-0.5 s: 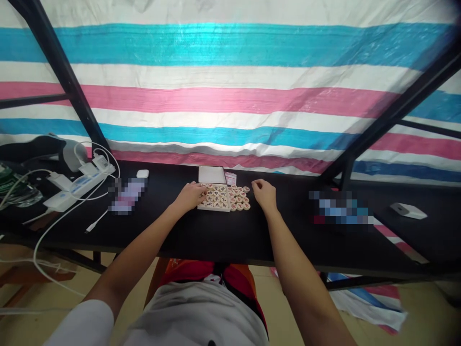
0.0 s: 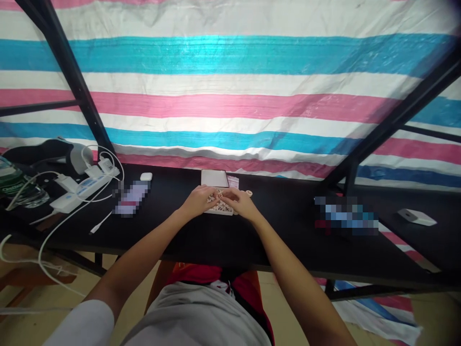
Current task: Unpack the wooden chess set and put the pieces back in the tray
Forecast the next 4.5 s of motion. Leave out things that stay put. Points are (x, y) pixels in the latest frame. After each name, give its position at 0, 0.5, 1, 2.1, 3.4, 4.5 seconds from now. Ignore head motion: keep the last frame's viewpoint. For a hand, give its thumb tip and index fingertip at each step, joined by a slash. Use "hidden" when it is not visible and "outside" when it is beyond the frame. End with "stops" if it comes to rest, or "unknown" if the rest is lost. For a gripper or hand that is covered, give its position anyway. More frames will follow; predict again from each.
round wooden chess piece: (220, 195) (262, 193) (253, 198) hidden (251, 198) (251, 198)
round wooden chess piece: hidden hidden hidden (222, 195) (255, 202) (255, 202)
left hand: (219, 200)/(215, 201) (207, 190)/(208, 190) (208, 196)/(210, 194) (222, 203)/(221, 201) (214, 197)/(216, 198) (215, 197)/(216, 193)
right hand: (220, 198)/(220, 197) (260, 192)/(264, 193) (253, 196)/(254, 199) (225, 198)/(222, 195) (257, 190)/(255, 189) (244, 190)/(242, 189)

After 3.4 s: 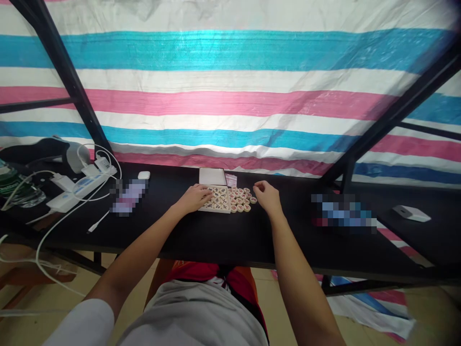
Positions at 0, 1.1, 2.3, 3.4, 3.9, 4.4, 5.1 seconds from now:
right hand: (255, 188)/(254, 187) (242, 189)/(240, 188) (256, 190)/(257, 193) (254, 190)/(252, 191) (253, 188)/(251, 192) stops

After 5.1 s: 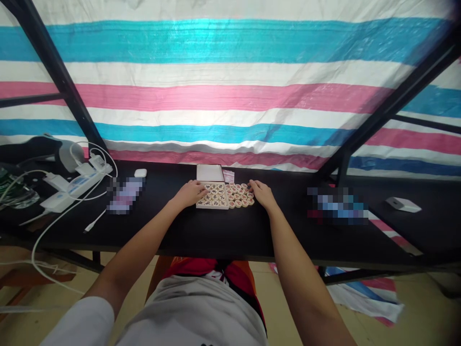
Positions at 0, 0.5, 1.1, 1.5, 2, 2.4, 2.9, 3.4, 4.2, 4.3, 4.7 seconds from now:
round wooden chess piece: hidden hidden hidden hidden hidden hidden hidden (200, 190) (187, 193) (188, 194) (191, 193)
left hand: (208, 191)/(206, 192) (206, 190)/(205, 188) (202, 188)/(203, 187) (191, 181)/(191, 180) (195, 185)/(197, 182) (193, 191)/(192, 192) (203, 193)/(204, 191) (204, 193)/(202, 191) (190, 191)/(188, 191) (192, 193)/(189, 193) (205, 196)/(201, 196)

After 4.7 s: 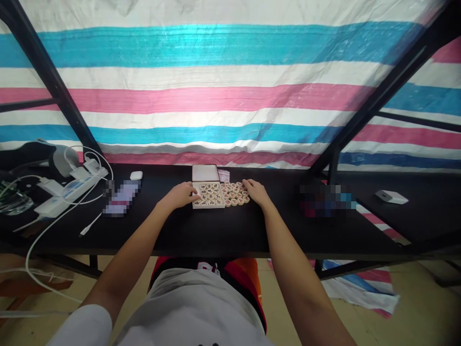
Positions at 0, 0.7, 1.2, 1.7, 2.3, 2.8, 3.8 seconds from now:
round wooden chess piece: (196, 195) (190, 185) (187, 196) stops
left hand: (201, 195)/(197, 196) (194, 187)/(192, 186) (189, 196)/(184, 197) (191, 192)/(185, 197) (204, 200)/(204, 200) (205, 200)/(204, 198) (202, 199)/(199, 198)

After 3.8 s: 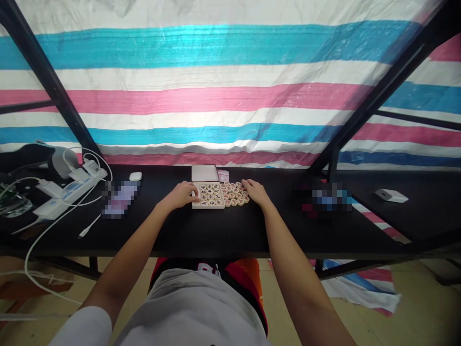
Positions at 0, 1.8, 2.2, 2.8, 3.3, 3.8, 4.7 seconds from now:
round wooden chess piece: (194, 194) hidden (187, 204) stops
round wooden chess piece: hidden hidden hidden hidden hidden (202, 193) (190, 183)

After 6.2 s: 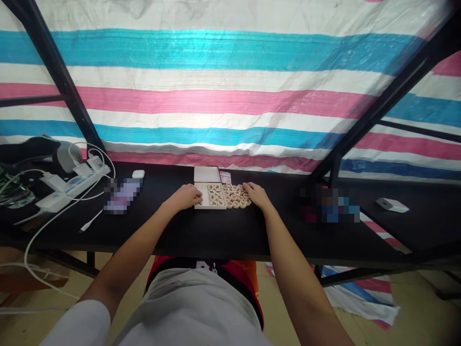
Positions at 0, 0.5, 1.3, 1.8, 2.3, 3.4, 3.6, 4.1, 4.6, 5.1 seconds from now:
round wooden chess piece: (198, 198) (182, 190) (184, 197) hidden hidden (184, 195) stops
round wooden chess piece: (200, 203) (200, 203) (200, 203) (199, 201) (193, 188) (182, 201) stops
round wooden chess piece: hidden hidden hidden hidden hidden hidden hidden (213, 201) (177, 187) (179, 186)
left hand: (202, 199)/(202, 200) (186, 194)/(184, 191) (189, 193)/(188, 193) (202, 203)/(202, 204) (198, 194)/(196, 194) (215, 211)/(219, 204) (216, 213)/(218, 206) (217, 210)/(217, 207) (174, 185)/(179, 184) (181, 186)/(183, 179)

